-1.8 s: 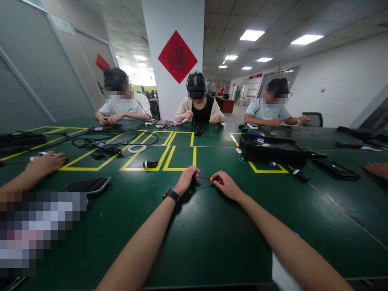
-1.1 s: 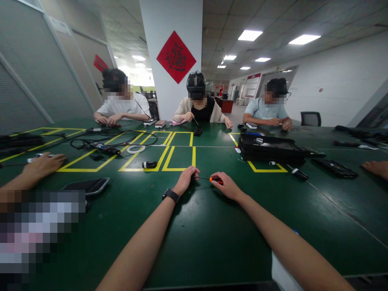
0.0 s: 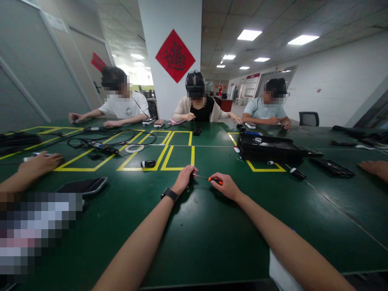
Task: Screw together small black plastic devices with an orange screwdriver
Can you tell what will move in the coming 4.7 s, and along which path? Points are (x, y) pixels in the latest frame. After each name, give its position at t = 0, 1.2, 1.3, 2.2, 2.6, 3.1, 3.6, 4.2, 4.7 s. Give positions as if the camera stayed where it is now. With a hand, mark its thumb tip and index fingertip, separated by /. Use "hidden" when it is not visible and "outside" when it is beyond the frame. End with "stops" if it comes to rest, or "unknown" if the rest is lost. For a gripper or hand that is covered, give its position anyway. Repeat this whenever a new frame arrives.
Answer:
orange and black screwdriver: (213, 179) (205, 195) (205, 196) (206, 194) (211, 189) stops
right hand: (213, 182)/(210, 180) (201, 199)/(198, 195) (201, 199)/(199, 196) (199, 197)/(197, 191) (204, 189)/(202, 184) (203, 190)/(203, 185) (204, 190)/(202, 188) (206, 187)/(205, 184) (205, 190)/(204, 186)

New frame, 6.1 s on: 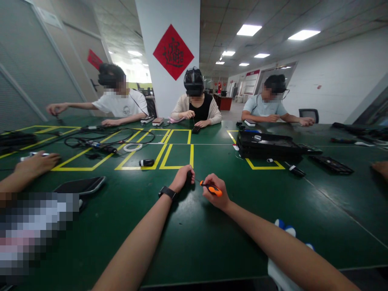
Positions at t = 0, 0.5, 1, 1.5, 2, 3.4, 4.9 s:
orange and black screwdriver: (210, 188) (212, 186) (212, 186) (211, 189) (212, 187) (214, 174) (220, 173)
left hand: (191, 167)/(194, 173) (198, 171)/(194, 175) (198, 170)/(195, 174) (196, 173)/(196, 172) (195, 166)/(196, 175) (194, 167)/(193, 171) (195, 173)/(198, 171)
right hand: (205, 188)/(205, 184) (205, 184)/(206, 180) (204, 185)/(202, 182) (205, 189)/(202, 188) (205, 186)/(205, 182) (211, 174)/(211, 173) (218, 170)/(218, 173)

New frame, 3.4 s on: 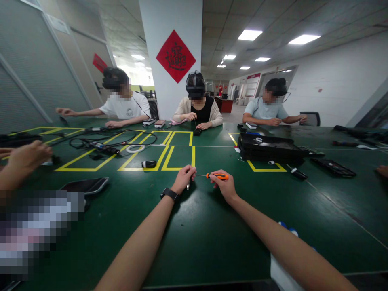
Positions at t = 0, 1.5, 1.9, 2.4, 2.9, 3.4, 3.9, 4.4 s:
orange and black screwdriver: (215, 176) (221, 176) (218, 177) (208, 180) (220, 184) (215, 170) (204, 175) (210, 183)
small black plastic device: (189, 183) (191, 183) (192, 184) (192, 177) (208, 178) (221, 171) (210, 176) (211, 170)
left hand: (196, 168)/(195, 173) (196, 175)/(199, 173) (196, 175)/(199, 173) (192, 168)/(195, 167) (204, 166)/(207, 166) (201, 179)/(200, 176) (202, 180)/(198, 180) (210, 182)/(210, 180)
right hand: (212, 176)/(212, 175) (219, 172)/(219, 175) (214, 174)/(212, 173) (203, 184)/(206, 180) (207, 182)/(204, 176) (221, 173)/(220, 164) (212, 180)/(208, 169) (213, 175)/(212, 162)

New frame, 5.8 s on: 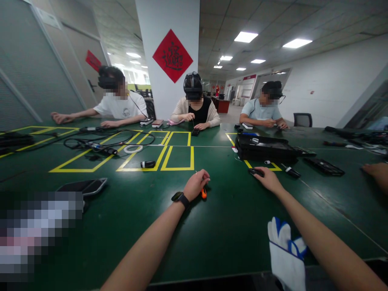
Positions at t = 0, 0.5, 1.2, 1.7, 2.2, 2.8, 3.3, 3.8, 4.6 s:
small black plastic device: (256, 172) (271, 176) (306, 183) (306, 183) (306, 183) (306, 183) (306, 183) (305, 182) (308, 185)
left hand: (209, 180)/(209, 179) (210, 178)/(211, 177) (210, 177)/(208, 178) (206, 174)/(205, 169) (216, 181)/(215, 175) (219, 189)/(218, 187) (219, 189)/(219, 187) (218, 189)/(218, 187) (218, 186)/(217, 181)

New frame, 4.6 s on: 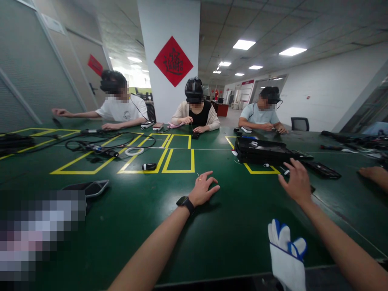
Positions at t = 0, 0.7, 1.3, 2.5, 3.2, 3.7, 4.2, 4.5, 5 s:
orange and black screwdriver: (199, 179) (202, 182) (210, 179) stops
small black plastic device with white label: (149, 167) (161, 167) (169, 167) (190, 172) (192, 173) (191, 173) (192, 179) stops
left hand: (219, 187)/(218, 182) (164, 166)/(153, 157) (176, 168)/(166, 168) (194, 176)/(194, 167) (197, 175)/(197, 173) (198, 174)/(196, 173) (195, 170)/(197, 174) stops
right hand: (281, 175)/(285, 163) (206, 195)/(197, 191) (210, 180)/(208, 178) (211, 184)/(209, 179) stops

